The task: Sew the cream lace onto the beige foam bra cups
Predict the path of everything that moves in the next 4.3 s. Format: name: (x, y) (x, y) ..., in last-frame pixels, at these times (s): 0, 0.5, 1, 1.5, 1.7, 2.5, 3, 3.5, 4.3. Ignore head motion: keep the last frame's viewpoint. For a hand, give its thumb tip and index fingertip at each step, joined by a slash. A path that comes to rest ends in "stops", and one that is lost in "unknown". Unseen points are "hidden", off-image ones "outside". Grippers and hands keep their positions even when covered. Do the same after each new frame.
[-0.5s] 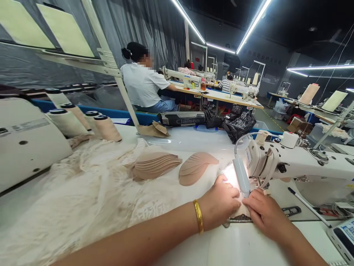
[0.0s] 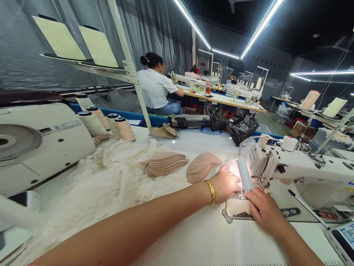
cream lace piece: hidden (163, 211) (149, 239) outside (176, 262) (219, 226) (228, 234) (216, 211) (233, 202)
beige foam cup piece: (203, 167) (203, 167) (203, 167) (203, 167) (203, 167) (201, 168) (218, 246) (215, 201) (234, 202)
left hand: (233, 193)/(233, 194) (179, 260)/(190, 234) (144, 245)/(148, 255) (175, 248)/(172, 247) (196, 210)/(193, 214) (211, 148)/(212, 152) (218, 229)/(217, 222) (202, 196)/(203, 195) (228, 203)/(224, 211)
right hand: (251, 201)/(242, 199) (250, 207)/(245, 202) (203, 247)/(186, 238) outside (196, 240)/(198, 256) (231, 193)/(231, 202) (230, 210)/(232, 216) (242, 215)/(233, 215) (251, 207)/(239, 208)

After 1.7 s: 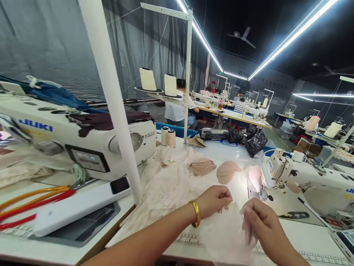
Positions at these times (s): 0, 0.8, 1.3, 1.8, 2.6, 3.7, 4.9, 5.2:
cream lace piece: (227, 225) (247, 212) (256, 215) (248, 197) (254, 199) (254, 203) (253, 192) (250, 185)
beige foam cup piece: (228, 171) (229, 170) (251, 221) (248, 191) (255, 199) (256, 200) (255, 190) (252, 184)
left hand: (233, 198)/(229, 201) (236, 155)/(236, 159) (249, 211)/(247, 208) (236, 188)/(236, 187) (250, 200)/(247, 205) (256, 200)/(253, 200) (255, 193)/(253, 194) (246, 188)/(253, 190)
right hand: (244, 206)/(242, 221) (255, 189)/(254, 197) (258, 197)/(257, 205) (267, 200)/(262, 198) (268, 205)/(259, 204) (267, 205)/(259, 202) (267, 203)/(260, 199) (264, 200)/(260, 197)

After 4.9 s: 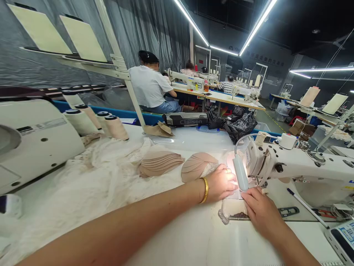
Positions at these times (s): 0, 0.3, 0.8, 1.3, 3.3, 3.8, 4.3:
cream lace piece: (232, 191) (229, 182) (209, 218) (214, 212) (199, 191) stops
beige foam cup piece: (234, 188) (230, 182) (214, 230) (217, 224) (198, 201) stops
left hand: (234, 192)/(232, 193) (222, 188)/(231, 190) (211, 212)/(216, 211) (215, 206)/(218, 205) unknown
right hand: (249, 203)/(240, 199) (243, 202)/(239, 198) (218, 247)/(229, 213) (243, 225)/(237, 208) unknown

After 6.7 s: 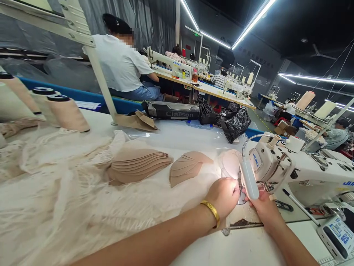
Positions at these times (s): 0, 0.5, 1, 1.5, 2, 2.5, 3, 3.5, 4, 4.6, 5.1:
cream lace piece: (192, 196) (192, 196) (192, 196) (192, 196) (192, 196) (192, 196) (210, 209) (221, 202) (225, 204) (226, 207) (228, 204)
beige foam cup piece: (192, 207) (192, 207) (192, 207) (192, 207) (192, 207) (192, 207) (212, 228) (228, 212) (234, 215) (233, 213) (235, 208)
left hand: (234, 190)/(232, 197) (234, 190)/(231, 196) (235, 189)/(232, 196) (235, 189)/(232, 197) (233, 193)/(234, 202) (198, 207)/(203, 203) (203, 235)/(206, 237) (222, 231)/(224, 236) (218, 211)/(219, 223) (222, 212)/(220, 221) (228, 208)/(222, 213)
right hand: (246, 192)/(245, 194) (245, 192)/(244, 195) (244, 192)/(243, 193) (241, 192)/(241, 194) (245, 190)/(243, 195) (264, 205)/(260, 209) (253, 225)/(242, 220) (240, 221)/(233, 223) (243, 216)/(232, 217) (243, 214)/(231, 209) (243, 211)/(234, 208)

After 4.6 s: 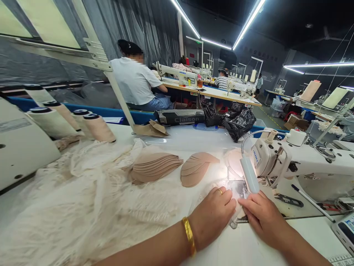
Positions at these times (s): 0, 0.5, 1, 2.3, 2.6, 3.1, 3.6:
cream lace piece: (232, 202) (233, 199) (234, 193) (236, 194) (232, 180) (220, 218) (230, 241)
beige foam cup piece: (236, 207) (238, 202) (238, 196) (240, 191) (237, 184) (227, 231) outside
left hand: (229, 206)/(228, 214) (235, 203)/(229, 207) (237, 197)/(237, 199) unknown
right hand: (249, 208)/(237, 204) (250, 205)/(240, 203) (253, 203)/(243, 201) (255, 202)/(245, 201) (254, 201)/(245, 200) (238, 225)/(241, 200) (265, 241)/(245, 215)

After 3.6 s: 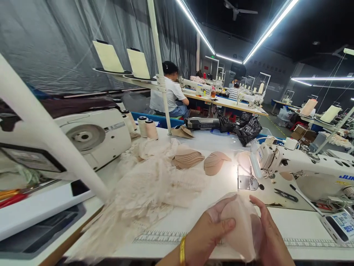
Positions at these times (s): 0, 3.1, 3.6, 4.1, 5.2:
cream lace piece: (238, 208) (255, 217) (254, 218) (252, 212) (249, 196)
beige foam cup piece: (240, 228) (252, 201) (252, 199) (251, 195) (248, 188)
left hand: (239, 224)/(243, 202) (237, 210)/(247, 213) (236, 211)/(245, 213) (237, 203)/(245, 205) (240, 191)/(242, 192)

